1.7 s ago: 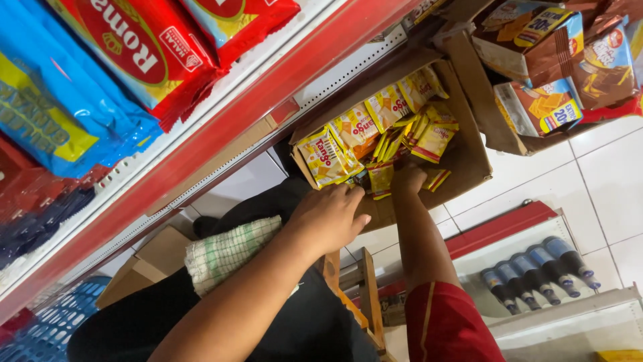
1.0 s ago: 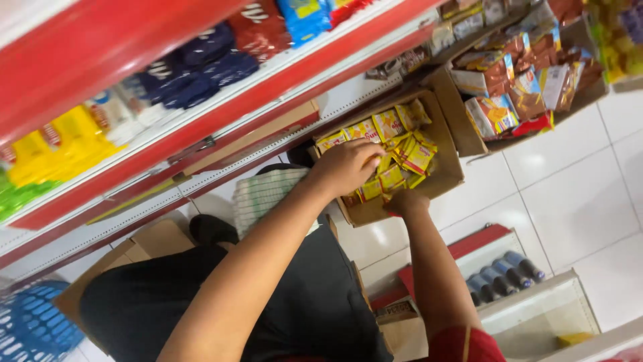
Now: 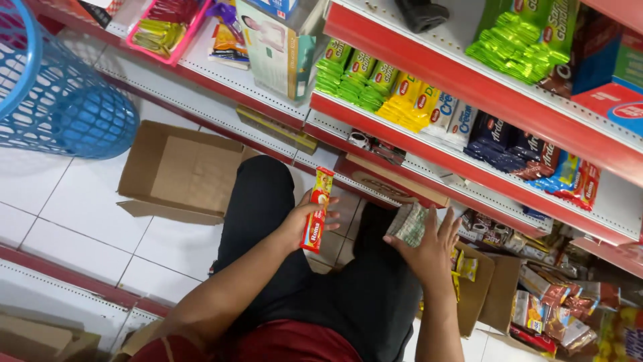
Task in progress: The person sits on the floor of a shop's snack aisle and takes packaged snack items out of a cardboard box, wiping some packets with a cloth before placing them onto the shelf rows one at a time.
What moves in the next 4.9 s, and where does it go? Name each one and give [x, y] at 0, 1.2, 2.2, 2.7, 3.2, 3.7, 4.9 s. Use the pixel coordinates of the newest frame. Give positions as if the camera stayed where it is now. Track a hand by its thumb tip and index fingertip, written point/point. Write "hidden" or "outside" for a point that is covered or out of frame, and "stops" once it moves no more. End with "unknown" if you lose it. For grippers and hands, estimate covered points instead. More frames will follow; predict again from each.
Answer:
red and yellow Roma biscuit packet: [318, 209] [313, 203] [309, 206] [318, 216] [323, 220] [309, 169] [309, 160]
green and white checked cloth: [409, 225] [315, 263] [307, 247] [428, 234] [428, 233] [413, 244] [413, 244]
black handheld barcode scanner: [422, 13] [422, 13] [422, 13] [422, 13] [422, 13] [422, 13] [340, 132]
left hand: [322, 205]/[324, 185] [307, 187]/[320, 183] [300, 188]/[318, 191] [324, 206]/[330, 194] [330, 216]/[333, 200] [308, 186]/[311, 160] [301, 184]/[313, 152]
right hand: [386, 233]/[428, 200] [319, 276]/[308, 252] [315, 274]/[298, 243] [425, 246]/[437, 224] [395, 239]/[426, 221] [376, 23]/outside [352, 162]/[358, 123]

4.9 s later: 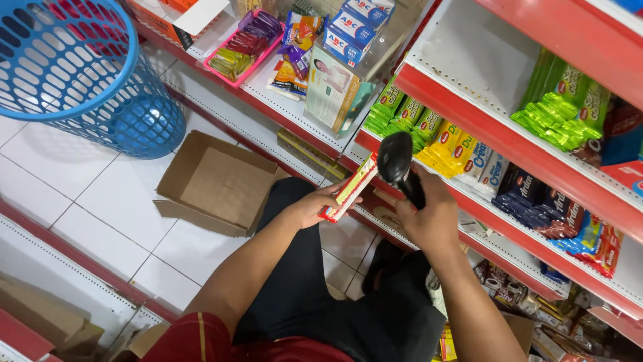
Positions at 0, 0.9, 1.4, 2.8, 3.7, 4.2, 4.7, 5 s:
red and yellow Roma biscuit packet: [351, 187] [363, 199] [438, 238] [580, 249] [601, 262] stops
black handheld barcode scanner: [400, 169] [478, 47] stops
left hand: [340, 208]/[355, 181] [360, 205]/[359, 187] [427, 244]/[429, 226] [441, 278]/[437, 264] [443, 286]/[450, 266] [454, 301]/[466, 278] [447, 319]/[445, 308] [445, 304]/[448, 291]
right hand: [403, 197]/[416, 163] [399, 129]/[418, 95] [406, 265]/[420, 251] [570, 247]/[575, 247] [526, 325]/[535, 329] outside [432, 336]/[436, 343] [430, 322]/[433, 331]

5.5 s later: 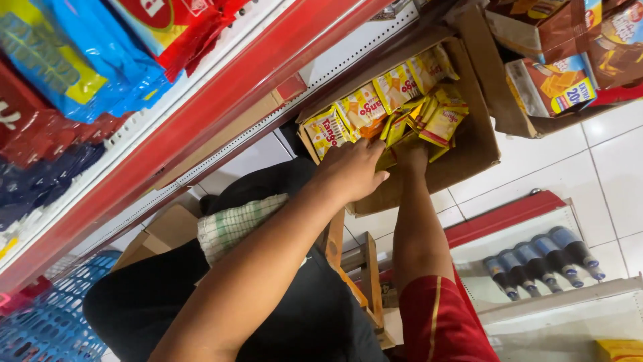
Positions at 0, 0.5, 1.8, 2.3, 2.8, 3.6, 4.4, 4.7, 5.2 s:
red and yellow Roma biscuit packet: hidden hidden [391, 142] [402, 151] [333, 239] outside [104, 337] outside [111, 334]
green and white checked cloth: [237, 227] [237, 227] [237, 227] [237, 227] [237, 227] [230, 238] [178, 349] [70, 338] outside
left hand: [385, 176]/[378, 145] [386, 176]/[380, 143] [364, 182]/[360, 150] [178, 310]/[176, 275] outside/[99, 321] outside/[72, 344] [55, 337]/[97, 300] outside/[97, 324] [84, 346]/[102, 300]
right hand: [394, 146]/[399, 145] [398, 127]/[410, 127] [390, 140]/[398, 141] [408, 147]/[409, 146] [380, 240]/[356, 214] [192, 300]/[174, 269] outside outside outside

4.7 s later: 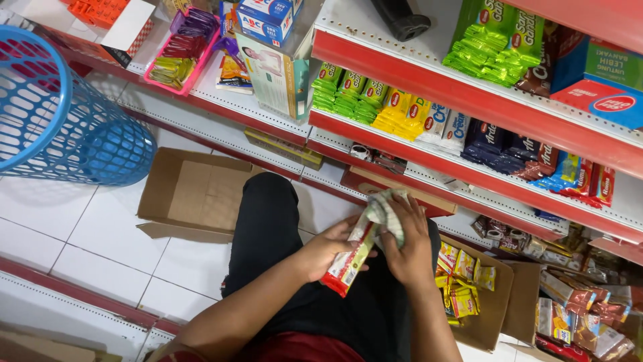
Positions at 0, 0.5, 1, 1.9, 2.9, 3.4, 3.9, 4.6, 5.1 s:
red and yellow Roma biscuit packet: [352, 253] [351, 227] [349, 218] [340, 209] [323, 180] [327, 178] [314, 176] [306, 183] [366, 223]
green and white checked cloth: [388, 214] [387, 271] [427, 237] [423, 232] [419, 264] stops
black handheld barcode scanner: [401, 18] [401, 18] [401, 18] [401, 18] [358, 131] [334, 226] [380, 25] [369, 10] [369, 10]
left hand: [357, 241]/[364, 216] [346, 219]/[354, 207] [347, 220]/[352, 199] [344, 219]/[345, 202] [320, 190]/[319, 177] [321, 189]/[320, 175] [305, 179]/[312, 164] [310, 196]/[321, 174] [368, 238]/[384, 224]
right hand: [386, 231]/[391, 200] [397, 280]/[382, 255] [421, 248]/[441, 226] [397, 237]/[424, 218] [363, 167]/[373, 129] [350, 246]/[350, 224] [378, 71]/[406, 15] [329, 159]/[338, 126] [356, 261]/[360, 246]

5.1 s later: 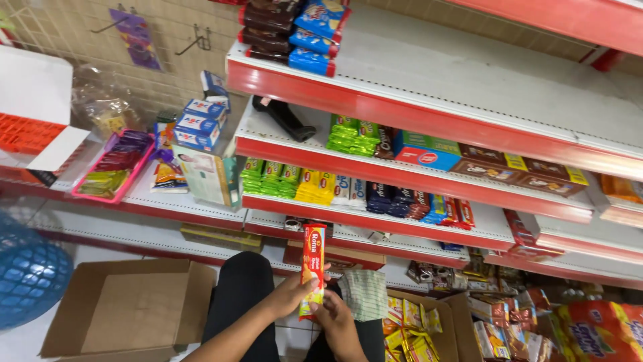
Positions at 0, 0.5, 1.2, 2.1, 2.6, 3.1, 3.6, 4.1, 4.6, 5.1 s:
red and yellow Roma biscuit packet: [312, 271] [400, 290] [434, 276] [438, 219] [436, 216] [436, 217] [464, 210] stops
red and yellow Roma biscuit packet: hidden hidden [370, 312] [370, 312] [370, 312] [370, 312] [370, 312] [370, 312] [370, 312] [380, 325]
left hand: [315, 280]/[327, 267] [370, 261]/[373, 255] [413, 312]/[411, 286] [365, 306]/[361, 289] [369, 304]/[362, 289] [371, 303]/[365, 288] [366, 302]/[371, 286] [394, 305]/[392, 303] stops
right hand: [310, 306]/[311, 293] [424, 318]/[432, 301] [422, 301]/[421, 293] [441, 208]/[452, 199] [438, 210]/[447, 200] [433, 205]/[451, 197] [441, 311]/[438, 313] [388, 324]/[385, 321] [388, 317]/[376, 316] [390, 318]/[384, 316]

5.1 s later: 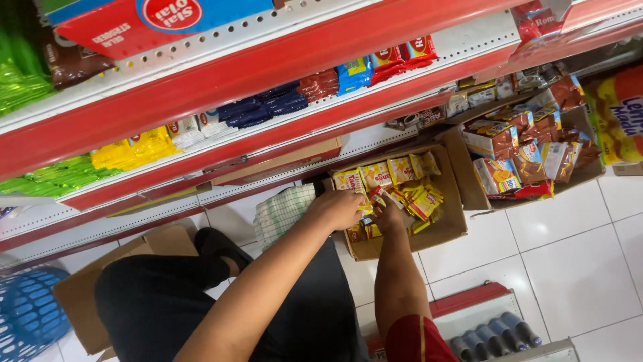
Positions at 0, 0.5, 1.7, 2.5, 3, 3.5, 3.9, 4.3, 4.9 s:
red and yellow Roma biscuit packet: [382, 199] [379, 200] [299, 237] [196, 268] [233, 279] [201, 258] [192, 241] [184, 241] [179, 226]
green and white checked cloth: [283, 213] [283, 213] [283, 213] [290, 208] [147, 277] [210, 264] [105, 351] [209, 267] [145, 346]
left hand: [361, 215]/[359, 204] [359, 206]/[355, 197] [259, 255]/[282, 236] [161, 293]/[165, 270] [166, 286]/[189, 264] [147, 275]/[155, 244] [115, 270]/[156, 259] [137, 247]/[160, 232] [151, 246]/[149, 223]
right hand: [385, 195]/[380, 192] [382, 196]/[376, 196] [291, 278]/[284, 254] [276, 229]/[284, 197] [159, 300]/[120, 278] [215, 274]/[217, 256] [152, 353]/[112, 326] [236, 265]/[236, 235] outside

